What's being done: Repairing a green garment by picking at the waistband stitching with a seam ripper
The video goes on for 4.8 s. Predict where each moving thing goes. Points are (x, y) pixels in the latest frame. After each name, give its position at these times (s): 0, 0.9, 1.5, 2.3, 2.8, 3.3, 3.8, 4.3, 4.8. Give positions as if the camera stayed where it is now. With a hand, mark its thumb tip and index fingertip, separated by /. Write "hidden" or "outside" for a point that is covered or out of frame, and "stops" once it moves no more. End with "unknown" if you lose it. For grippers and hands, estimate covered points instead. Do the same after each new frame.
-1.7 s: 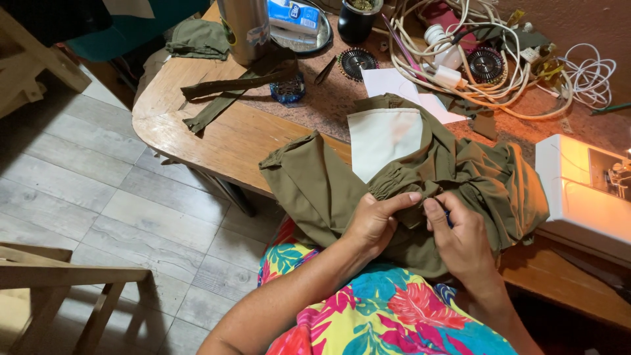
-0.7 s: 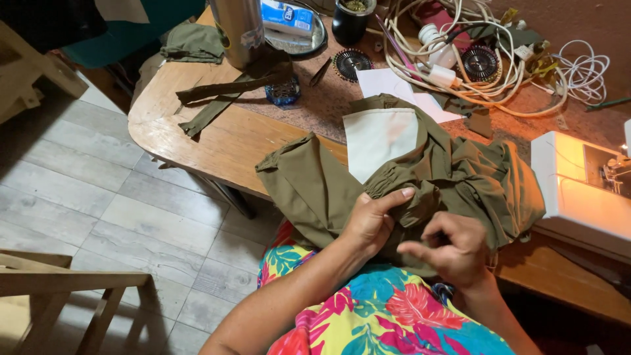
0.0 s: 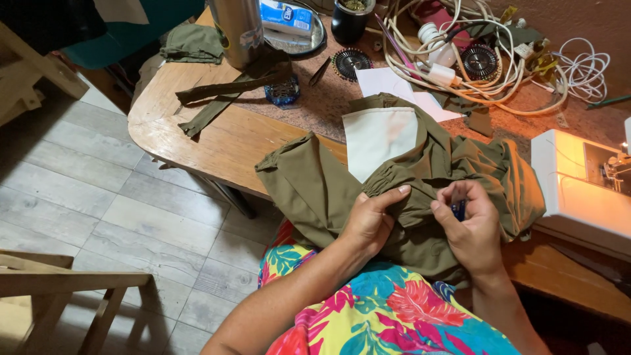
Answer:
blue-handled thread snips: (457, 209) (459, 222) (465, 211) (461, 210) (488, 217) (463, 219) (508, 204) (462, 221) (485, 221)
left hand: (416, 188)/(409, 177) (413, 185)/(407, 177) (413, 187)/(407, 177) (424, 211)/(416, 198) (419, 206)/(412, 201) (419, 205)/(409, 205) (415, 204)/(403, 201) (415, 201)/(410, 199) (413, 197)/(406, 198)
right hand: (436, 199)/(446, 192) (427, 208)/(442, 201) (441, 204)/(462, 200) (435, 201)/(457, 200) (448, 212)/(457, 207) (437, 207)/(436, 201) (488, 188)/(490, 188) (433, 209)/(434, 200) (458, 219)/(452, 216)

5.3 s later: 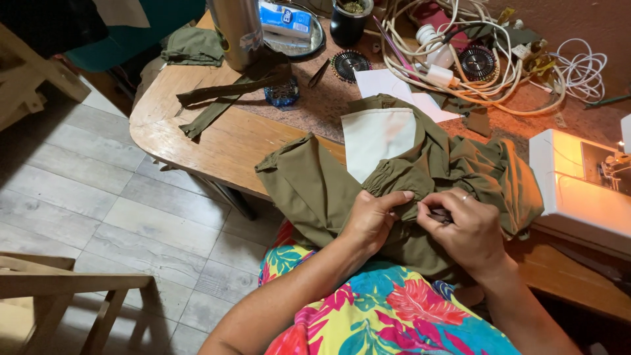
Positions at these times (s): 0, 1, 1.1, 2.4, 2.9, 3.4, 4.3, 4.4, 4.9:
blue-handled thread snips: (441, 216) (429, 236) (439, 232) (428, 230) (452, 224) (436, 232) (451, 229) (451, 227) (440, 232)
left hand: (414, 196)/(393, 201) (403, 204)/(415, 188) (415, 191)/(424, 187) (389, 203)/(391, 208) (384, 233)/(391, 191) (396, 219)/(400, 205) (399, 214)/(398, 204) (400, 212)/(400, 205) (404, 214)/(401, 208)
right hand: (424, 202)/(428, 203) (413, 226)/(415, 221) (415, 224)/(428, 210) (404, 227)/(417, 188) (432, 214)/(432, 196) (419, 228)/(425, 220) (431, 226)/(435, 218) (434, 224)/(437, 215) (423, 225)/(432, 221)

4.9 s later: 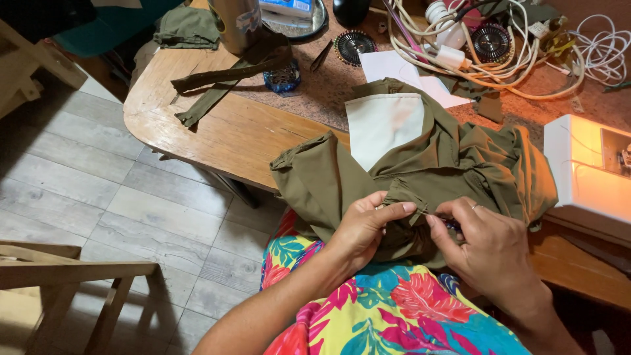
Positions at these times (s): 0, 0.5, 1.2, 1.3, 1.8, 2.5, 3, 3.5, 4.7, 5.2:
blue-handled thread snips: (451, 226) (450, 226) (447, 222) (452, 224) (459, 235) (459, 235) (452, 223) (470, 220) (470, 227) (462, 247)
left hand: (412, 207)/(409, 200) (412, 207)/(410, 201) (412, 202)/(406, 202) (413, 202)/(409, 202) (413, 201)/(401, 201) (402, 224)/(414, 194) (405, 227)/(412, 184) (399, 228)/(410, 191) (372, 207)/(384, 200) (409, 218)/(418, 201)
right hand: (432, 218)/(442, 214) (431, 217)/(442, 213) (425, 221)/(421, 209) (428, 220)/(425, 211) (439, 234)/(434, 232) (427, 227)/(426, 224) (423, 215)/(426, 217) (444, 214)/(440, 217) (445, 215)/(443, 210) (426, 235)/(430, 226)

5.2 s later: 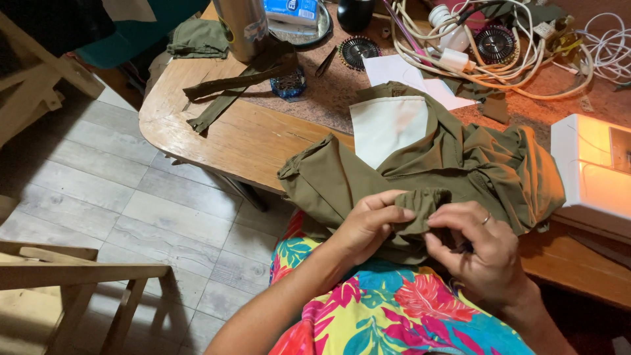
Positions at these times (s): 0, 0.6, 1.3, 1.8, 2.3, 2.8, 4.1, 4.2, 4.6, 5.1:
blue-handled thread snips: (463, 244) (473, 253) (615, 235) (473, 236) (481, 233) hidden (461, 200) (460, 200) (455, 195) (483, 229)
left hand: (411, 217)/(421, 199) (419, 202)/(410, 206) (403, 193)/(400, 194) (408, 204)/(410, 202) (397, 225)/(394, 207) (394, 231)/(414, 196) (418, 197)/(419, 183) (415, 199)/(414, 180) (410, 192)/(411, 191) (412, 191)/(412, 193)
right hand: (428, 233)/(432, 223) (428, 229)/(450, 241) (559, 202)/(586, 221) (433, 223)/(436, 217) (447, 231)/(441, 205) (463, 229)/(454, 230) (441, 179)/(440, 176) (441, 178)/(438, 175) (434, 180)/(433, 176) (435, 213)/(448, 203)

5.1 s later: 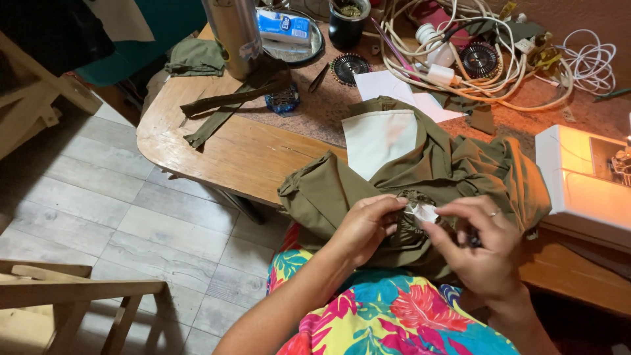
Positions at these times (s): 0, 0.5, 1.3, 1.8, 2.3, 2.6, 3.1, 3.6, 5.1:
blue-handled thread snips: (472, 239) (472, 226) (466, 229) (461, 231) (461, 216) (465, 227) (477, 247) (486, 233) (469, 221)
left hand: (405, 202)/(404, 205) (400, 199)/(393, 204) (404, 202)/(399, 205) (408, 200)/(409, 202) (407, 203)/(410, 203) (419, 210)/(410, 217) (391, 194)/(383, 199) (418, 231)/(391, 218) (377, 208)/(391, 187)
right hand: (426, 224)/(438, 213) (455, 223)/(448, 211) (445, 225)/(454, 230) (426, 232)/(437, 213) (433, 211)/(437, 208) (429, 222)/(446, 210) (444, 241)/(466, 232) (449, 226)/(463, 215) (431, 250)/(444, 186)

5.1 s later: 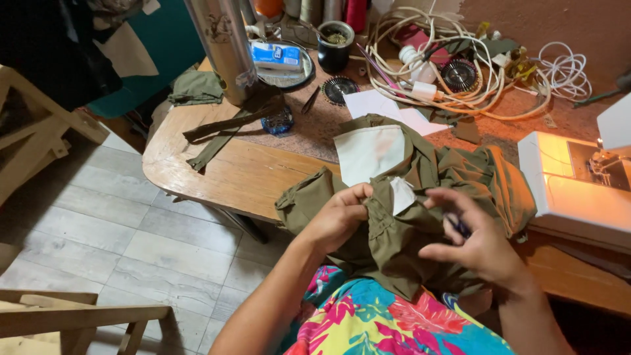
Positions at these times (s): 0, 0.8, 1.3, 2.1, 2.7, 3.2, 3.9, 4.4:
blue-handled thread snips: (456, 225) (432, 205) (408, 192) (420, 180) (409, 238) (397, 226) stops
left hand: (370, 218)/(382, 197) (365, 198)/(367, 204) (358, 206)/(365, 180) (390, 210)/(368, 207) (373, 202)/(368, 205) (372, 198)/(370, 200) (377, 203)/(376, 204) (378, 205)/(377, 206)
right hand: (422, 255)/(430, 193) (398, 206)/(400, 192) (387, 199)/(391, 197) (402, 187)/(399, 178) (409, 215)/(392, 234) (399, 209)/(379, 230) (395, 211)/(384, 233) (391, 213)/(385, 234)

